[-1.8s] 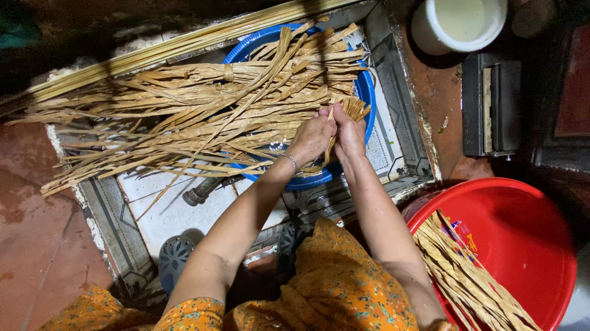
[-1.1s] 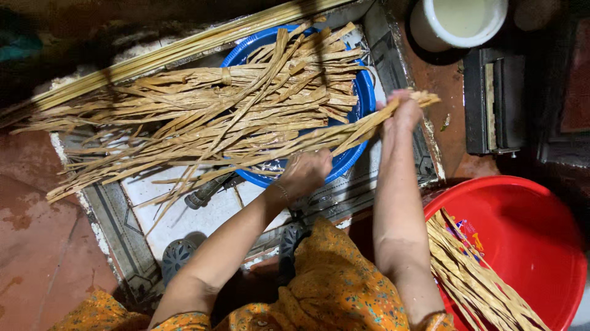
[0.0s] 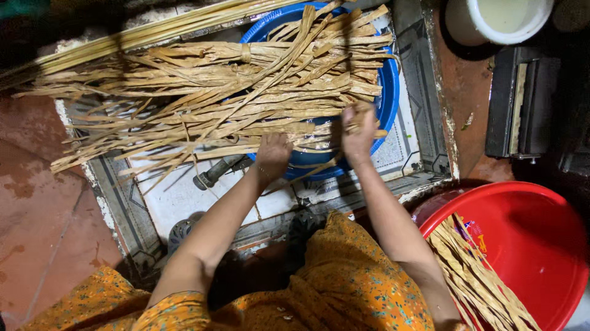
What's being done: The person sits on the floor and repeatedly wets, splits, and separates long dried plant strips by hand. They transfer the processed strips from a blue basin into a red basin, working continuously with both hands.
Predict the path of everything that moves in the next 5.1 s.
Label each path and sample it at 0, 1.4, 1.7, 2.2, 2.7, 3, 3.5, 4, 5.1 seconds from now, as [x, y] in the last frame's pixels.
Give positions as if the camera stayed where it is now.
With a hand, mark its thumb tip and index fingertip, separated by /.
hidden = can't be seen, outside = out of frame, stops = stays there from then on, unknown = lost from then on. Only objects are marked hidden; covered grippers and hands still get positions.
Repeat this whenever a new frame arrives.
thick bundle of dried plant strips: [309, 140] [336, 135] [333, 128] [343, 118] [350, 134] [346, 131] [325, 137] [300, 146] [330, 142]
left hand: [286, 153]/[289, 145] [283, 168]/[282, 172] [312, 136]/[310, 124] [327, 119]/[331, 109] [327, 149]/[322, 151] [292, 169]/[285, 178] [281, 154]/[291, 133] [282, 134]/[283, 134] [278, 162]/[279, 160]
right hand: [347, 110]/[352, 106] [342, 99]/[335, 95] [327, 110]/[328, 99] [343, 94]/[340, 94] [412, 85]/[409, 83] [456, 93]/[447, 92] [416, 85]/[413, 83] [305, 149]/[302, 143] [333, 106]/[330, 104]

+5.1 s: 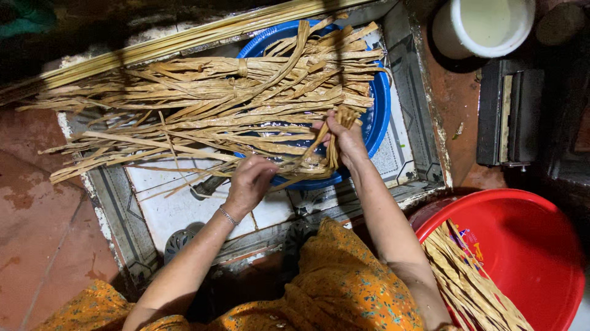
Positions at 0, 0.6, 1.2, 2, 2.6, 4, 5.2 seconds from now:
thick bundle of dried plant strips: [324, 152] [328, 136] [343, 132] [337, 144] [305, 154] [333, 144] [326, 136]
left hand: [273, 171]/[275, 169] [316, 126]/[319, 126] [335, 137]/[336, 145] [268, 182]/[262, 188] [291, 163]/[283, 155] [327, 122]/[326, 124] [242, 153]/[248, 132]
right hand: [328, 116]/[324, 114] [320, 121]/[317, 109] [350, 104]/[349, 102] [450, 98]/[443, 97] [334, 127]/[337, 122] [330, 117]/[329, 114] [452, 94]/[453, 101]

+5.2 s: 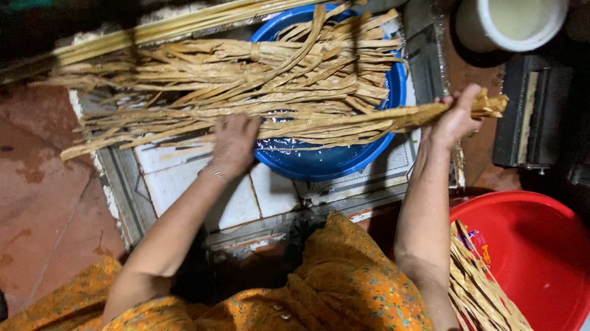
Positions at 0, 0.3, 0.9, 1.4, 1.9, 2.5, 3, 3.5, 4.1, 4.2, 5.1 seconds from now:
thick bundle of dried plant strips: [336, 127] [311, 134] [312, 133] [357, 104] [365, 95] [364, 92] [399, 111] [442, 128] [397, 129] [388, 131] [304, 105]
left hand: [250, 140]/[257, 119] [292, 143]/[298, 131] [292, 146]/[294, 139] [329, 131]/[337, 67] [354, 128]/[364, 112] [364, 118]/[363, 115] [380, 145]/[397, 115] [318, 131]/[324, 120] [295, 160]/[319, 109] [327, 166]/[358, 88] [321, 78]/[335, 64]
right hand: [472, 88]/[472, 97] [344, 112]/[349, 112] [315, 147]/[314, 122] [388, 65]/[380, 62] [433, 76]/[462, 34] [361, 112]/[432, 55] [491, 31]/[460, 33] outside outside outside/[553, 103] [270, 113]/[280, 89]

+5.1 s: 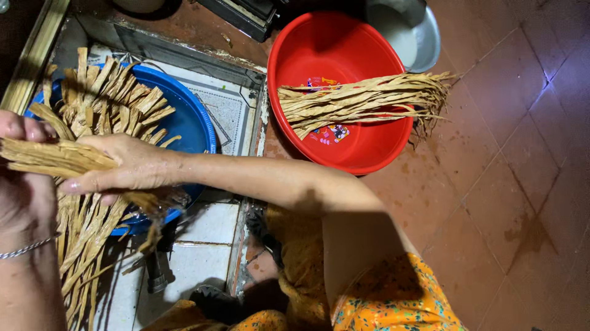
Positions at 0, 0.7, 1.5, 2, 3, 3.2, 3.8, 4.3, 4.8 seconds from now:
thick bundle of dried plant strips: [78, 159] [335, 8] [360, 95] [366, 97] hidden hidden hidden hidden hidden
thin bunch of dried plant strips: hidden hidden hidden hidden hidden hidden [159, 184] [173, 165] [205, 178]
left hand: [28, 133]/[34, 117] [137, 166]/[132, 150] [123, 195]/[117, 184] [123, 202]/[119, 193] [107, 262]/[104, 260] [129, 272]/[124, 271] [130, 205]/[126, 202] [177, 156]/[177, 157] [192, 150]/[203, 157]
right hand: [70, 191]/[70, 175] [459, 26]/[459, 6] [368, 113]/[364, 100] [346, 124]/[344, 114] [201, 178]/[187, 168] [193, 185]/[180, 175] [187, 160]/[182, 152] [171, 146]/[162, 148] [173, 123]/[170, 136]

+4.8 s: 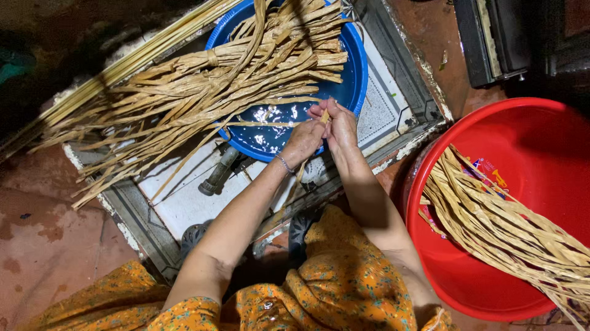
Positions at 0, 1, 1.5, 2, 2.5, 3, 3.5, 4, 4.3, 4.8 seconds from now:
thin bunch of dried plant strips: [309, 154] [325, 153] [316, 123] [284, 144] [301, 163] [310, 165] [310, 151] [335, 133] [344, 134] [340, 125]
left hand: [322, 124]/[323, 137] [300, 180]/[297, 186] [235, 155]/[230, 154] [288, 138]/[292, 131] [300, 133]/[305, 134] [298, 147]/[296, 150] [317, 110]/[319, 109] [326, 141]/[322, 145] [306, 156]/[303, 163] [255, 156]/[250, 157]
right hand: [332, 93]/[319, 100] [434, 55]/[433, 56] [435, 60]/[431, 55] [344, 114]/[339, 112] [358, 101]/[345, 101] [335, 98]/[323, 99] [323, 105]/[308, 102] [376, 83]/[373, 80] [427, 74]/[425, 72] [448, 70]/[444, 68]

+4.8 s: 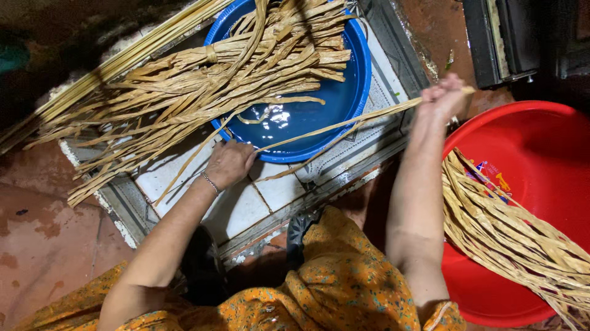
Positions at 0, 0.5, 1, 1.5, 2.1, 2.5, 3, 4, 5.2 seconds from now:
thin bunch of dried plant strips: [341, 125] [313, 145] [319, 148] [322, 150] [342, 126] [338, 133] [347, 123] [303, 145] [313, 140]
left hand: [254, 156]/[249, 156] [271, 159]/[272, 153] [302, 113]/[298, 90] [321, 116]/[314, 117] [333, 135]/[329, 136] [306, 159]/[302, 165] [255, 161]/[257, 160] [273, 134]/[279, 122] [312, 112]/[314, 125]
right hand: [454, 71]/[450, 68] [318, 80]/[312, 86] [319, 101]/[312, 104] [325, 102]/[322, 100] [376, 86]/[369, 90] [425, 74]/[431, 63] [491, 63]/[488, 67] [316, 92]/[317, 100] [318, 101]/[303, 103]

